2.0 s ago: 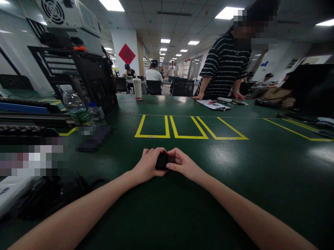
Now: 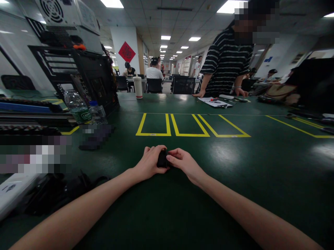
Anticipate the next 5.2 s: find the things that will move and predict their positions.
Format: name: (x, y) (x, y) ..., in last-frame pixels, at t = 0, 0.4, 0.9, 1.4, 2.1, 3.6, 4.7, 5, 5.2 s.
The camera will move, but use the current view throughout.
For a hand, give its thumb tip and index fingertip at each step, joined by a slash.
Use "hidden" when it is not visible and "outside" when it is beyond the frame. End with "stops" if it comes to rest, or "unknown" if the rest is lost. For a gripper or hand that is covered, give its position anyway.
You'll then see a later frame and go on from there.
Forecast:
right hand: (168, 157)/(167, 153) (168, 167)/(169, 157) (169, 163)/(169, 156) (169, 162)/(169, 156) (169, 161)/(168, 154) (170, 165)/(169, 156) (170, 162)/(168, 156) (170, 165)/(168, 156) (170, 166)/(169, 157)

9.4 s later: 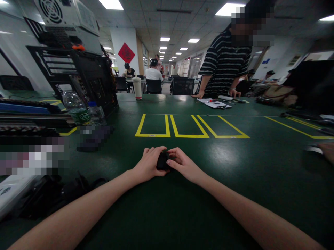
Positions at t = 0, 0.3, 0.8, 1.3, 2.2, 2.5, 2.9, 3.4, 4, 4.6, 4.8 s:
right hand: (169, 162)/(167, 154) (168, 167)/(167, 158) (169, 166)/(168, 157) (169, 163)/(168, 154) (169, 167)/(169, 157) (169, 162)/(167, 154) (169, 166)/(169, 157) (169, 169)/(169, 157) (169, 166)/(168, 157) (169, 164)/(168, 156) (169, 169)/(169, 157)

